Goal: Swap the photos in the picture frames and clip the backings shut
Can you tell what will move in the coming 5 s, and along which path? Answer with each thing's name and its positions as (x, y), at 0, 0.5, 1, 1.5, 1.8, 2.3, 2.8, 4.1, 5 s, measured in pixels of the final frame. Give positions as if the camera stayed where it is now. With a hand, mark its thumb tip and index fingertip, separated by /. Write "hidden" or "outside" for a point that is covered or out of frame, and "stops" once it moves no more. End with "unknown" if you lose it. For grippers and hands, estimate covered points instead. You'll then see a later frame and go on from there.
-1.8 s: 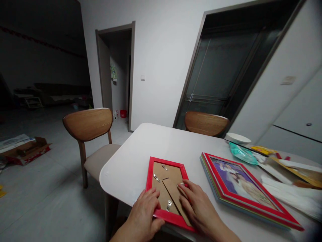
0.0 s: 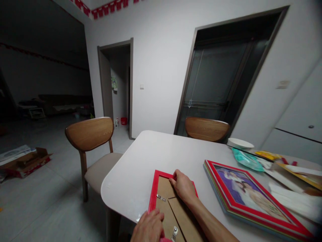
red picture frame: (176, 208) (181, 199) (187, 186) (269, 190) (265, 193) (214, 166) (189, 153) (184, 152) (207, 199)
brown backing board with clips: (175, 208) (174, 194) (172, 176) hidden hidden hidden hidden hidden (210, 199)
photo of couple with red dress: hidden hidden (191, 179) (267, 187) (266, 191) (215, 165) (189, 152) (185, 152) hidden
stack of frames with green one on top: (241, 216) (241, 216) (241, 216) (241, 216) (247, 217) (196, 180) (183, 169) hidden (184, 173)
right hand: (172, 178)/(173, 178) (199, 181)/(196, 180) (206, 193)/(199, 181) (298, 192)/(282, 179) (296, 202)/(280, 191) (231, 172)/(228, 173) (204, 151)/(199, 152) (194, 147)/(194, 166) (232, 182)/(223, 171)

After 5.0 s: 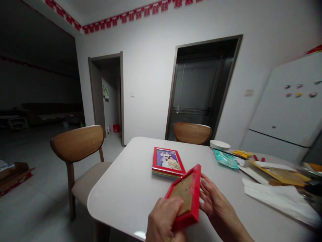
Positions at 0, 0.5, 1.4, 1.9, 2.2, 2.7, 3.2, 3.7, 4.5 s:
red picture frame: (184, 196) (176, 217) (173, 215) (173, 215) (172, 214) (171, 213) (172, 213) (172, 213) (176, 214)
brown backing board with clips: (183, 195) (176, 217) (172, 214) (171, 213) (171, 213) (171, 213) (171, 213) (171, 211) (137, 203)
left hand: (183, 221)/(186, 202) outside (158, 220)/(153, 193) (156, 218)/(152, 193) (154, 216)/(153, 192) (153, 216)/(153, 192) (153, 213)/(153, 191) (154, 212)/(154, 192) (125, 192)/(125, 187)
right hand: (202, 179)/(198, 171) (196, 212)/(190, 194) (186, 206)/(186, 206) (181, 201)/(181, 201) (156, 199)/(156, 203) (166, 188)/(165, 186) (179, 234)/(171, 228) (178, 221)/(174, 207) (191, 207)/(191, 196)

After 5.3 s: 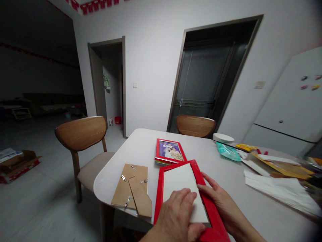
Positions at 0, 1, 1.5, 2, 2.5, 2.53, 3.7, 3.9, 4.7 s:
brown backing board with clips: (132, 188) (132, 188) (132, 188) (132, 188) (132, 188) (132, 188) (133, 188) (134, 189) (187, 201)
photo of couple with red dress: (183, 192) (166, 199) (160, 177) (189, 196) (188, 201) (188, 201) (184, 202) stops
left hand: (202, 228)/(197, 195) (149, 220)/(153, 194) (153, 199)/(159, 182) (172, 209)/(166, 187) outside/(180, 216) outside/(180, 216) (118, 212)/(124, 195) (122, 209)/(126, 194) (176, 229)/(165, 195)
right hand: (197, 182)/(198, 172) (202, 198)/(200, 190) (171, 179)/(170, 168) (197, 189)/(191, 180) (197, 192)/(188, 182) (197, 191)/(189, 182) (134, 209)/(137, 193) (141, 205)/(138, 188) (205, 217)/(195, 204)

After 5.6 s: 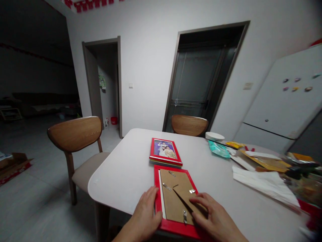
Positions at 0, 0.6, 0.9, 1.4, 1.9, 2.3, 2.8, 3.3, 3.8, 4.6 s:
red picture frame: (178, 198) (169, 194) (169, 192) (170, 194) (170, 197) (169, 198) (170, 200) (170, 203) (171, 202) (230, 201)
brown backing board with clips: (180, 196) (168, 191) (168, 195) (168, 195) (168, 195) (168, 195) (168, 195) (168, 195) (173, 202) hidden
photo of couple with red dress: (162, 195) hidden hidden hidden hidden hidden hidden hidden hidden (230, 197)
left hand: (159, 215)/(159, 190) (162, 231)/(165, 216) (163, 229)/(164, 215) (165, 232)/(164, 213) (166, 233)/(163, 218) (164, 238)/(163, 220) outside/(163, 221) outside/(163, 212) (183, 241)/(184, 225) (217, 218)/(214, 193)
right hand: (196, 210)/(188, 202) (180, 209)/(176, 200) (173, 221)/(166, 211) (182, 198)/(178, 190) (179, 195)/(177, 192) (158, 185)/(158, 192) (164, 175)/(164, 178) (166, 172)/(167, 175) (194, 179)/(189, 178) (240, 186)/(236, 180)

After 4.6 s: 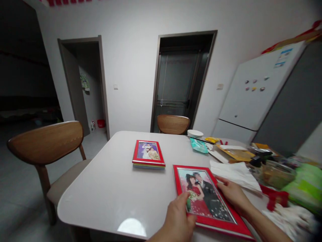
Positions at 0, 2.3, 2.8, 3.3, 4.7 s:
red picture frame: (205, 198) (196, 189) stops
photo of couple with red dress: (205, 195) (195, 188) stops
red picture frame: (148, 152) (135, 197) (142, 201) stops
brown backing board with clips: hidden (138, 193) (142, 200) stops
left hand: (194, 219)/(191, 193) (122, 195)/(124, 178) unknown
right hand: (215, 181)/(212, 175) (140, 215)/(135, 203) (159, 198)/(156, 196) (158, 188)/(158, 192) (144, 180)/(144, 179)

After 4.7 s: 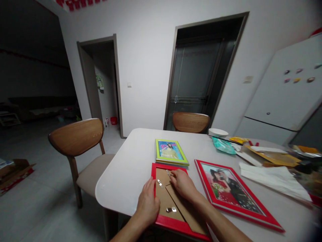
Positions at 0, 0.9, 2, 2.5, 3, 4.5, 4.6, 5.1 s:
red picture frame: (175, 198) (176, 197) (183, 194) (182, 197) (185, 199) (182, 200) stops
purple wedding photo: hidden hidden (179, 190) (154, 178) (159, 192) (184, 196) (182, 196) (179, 195)
brown backing board with clips: (174, 198) (173, 195) (131, 187) stops
left hand: (154, 199)/(155, 181) (156, 199)/(156, 181) (160, 207)/(156, 181) (154, 189)/(153, 169) (140, 204)/(142, 188) (168, 234)/(166, 202) outside/(172, 209) outside/(182, 215)
right hand: (171, 177)/(169, 176) (180, 201)/(173, 186) (197, 185)/(197, 174) (196, 189)/(197, 177) (202, 198)/(200, 192) (192, 182)/(184, 176) (191, 181)/(183, 176) (185, 181)/(186, 178)

